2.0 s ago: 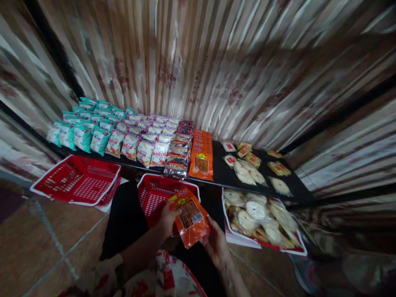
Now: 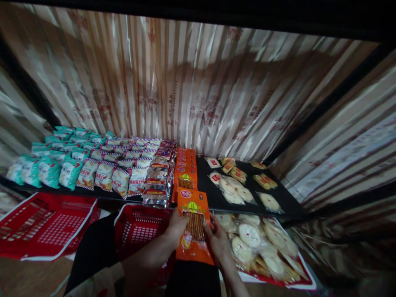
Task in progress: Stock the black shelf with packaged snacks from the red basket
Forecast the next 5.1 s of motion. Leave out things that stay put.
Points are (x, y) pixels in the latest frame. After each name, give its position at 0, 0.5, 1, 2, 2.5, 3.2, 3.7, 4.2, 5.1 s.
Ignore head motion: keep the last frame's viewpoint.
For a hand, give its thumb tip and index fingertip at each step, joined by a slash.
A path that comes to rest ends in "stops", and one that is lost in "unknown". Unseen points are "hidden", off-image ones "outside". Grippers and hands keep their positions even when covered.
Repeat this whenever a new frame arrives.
orange snack packet: (194, 226) (190, 198) (187, 196) (188, 196) (187, 194) (187, 198) (188, 197) stops
left hand: (193, 218)/(189, 205) (195, 210)/(193, 194) (191, 198)/(188, 187) (190, 189)/(190, 184) (195, 193)/(192, 180) (194, 196)/(191, 183) (194, 193)/(190, 182) stops
right hand: (204, 222)/(205, 212) (197, 194)/(198, 189) (194, 191)/(195, 186) (194, 189)/(194, 188) (186, 173)/(185, 169) (177, 169)/(177, 164) (176, 167)/(177, 161) stops

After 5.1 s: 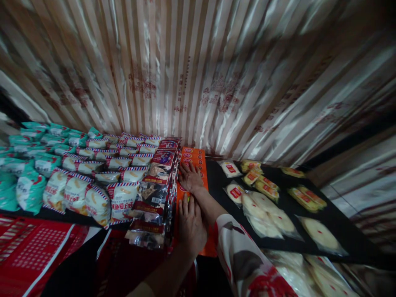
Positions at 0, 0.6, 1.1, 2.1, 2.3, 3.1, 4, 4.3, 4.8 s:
right hand: (179, 175)/(179, 167) (179, 174)/(178, 169) (179, 174)/(177, 171) (176, 181)/(178, 171) (176, 185)/(178, 171) (177, 192)/(177, 170) (174, 191)/(176, 169) (173, 189)/(178, 165) (176, 187)/(178, 166)

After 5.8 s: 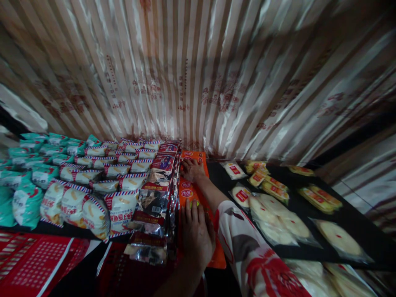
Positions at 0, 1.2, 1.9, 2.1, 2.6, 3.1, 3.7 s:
left hand: (207, 223)/(201, 205) (207, 220)/(203, 206) (208, 219)/(202, 205) (207, 218)/(201, 205) (205, 219)/(198, 205) (202, 219)/(198, 205) (199, 220)/(196, 204)
right hand: (180, 170)/(181, 162) (186, 166)/(184, 160) (197, 177)/(200, 170) stops

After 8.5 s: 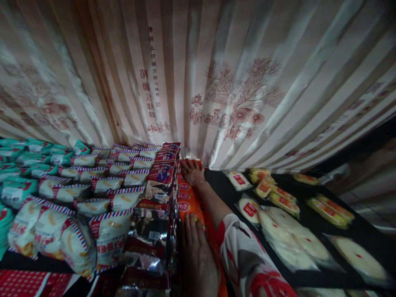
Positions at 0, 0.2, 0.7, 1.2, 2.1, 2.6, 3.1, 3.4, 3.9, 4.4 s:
left hand: (204, 243)/(199, 222) (206, 243)/(200, 222) (209, 242)/(201, 224) (209, 243)/(200, 224) (206, 242)/(199, 222) (204, 240)/(198, 221) (201, 228)/(196, 211) (207, 228)/(200, 210) (206, 230)/(204, 212) (208, 232)/(204, 212)
right hand: (183, 170)/(182, 163) (182, 170)/(181, 163) (196, 178)/(195, 171) (183, 179)/(182, 172) (200, 188)/(199, 178) (229, 251)/(218, 235) (233, 239)/(224, 225) (220, 191)/(213, 183) (203, 162)/(202, 161) (201, 160)/(198, 160)

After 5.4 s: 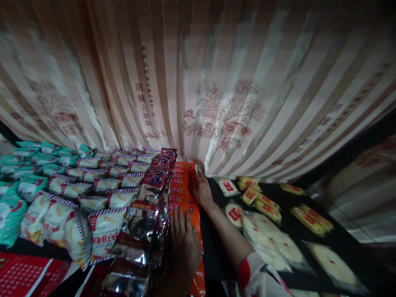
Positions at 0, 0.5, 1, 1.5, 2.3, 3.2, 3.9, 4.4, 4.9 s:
orange snack packet: (186, 241) (184, 250) (185, 252) (178, 257) (177, 240) (180, 239) (173, 236) stops
small white snack packet with red label: (228, 186) (228, 186) (228, 186) (228, 186) (228, 186) (228, 186) (226, 187) (224, 189) (219, 189)
left hand: (192, 228)/(188, 213) (190, 230)/(189, 216) (193, 238)/(189, 221) outside outside/(183, 277) (188, 291)/(194, 272) (222, 269)/(226, 254) (230, 231)/(236, 225) (219, 203)/(222, 197)
right hand: (193, 185)/(192, 173) (212, 251)/(206, 237) outside outside (191, 275)/(184, 255) (219, 224)/(211, 213) (231, 188)/(229, 188) (227, 191)/(229, 178) (225, 190)/(223, 175)

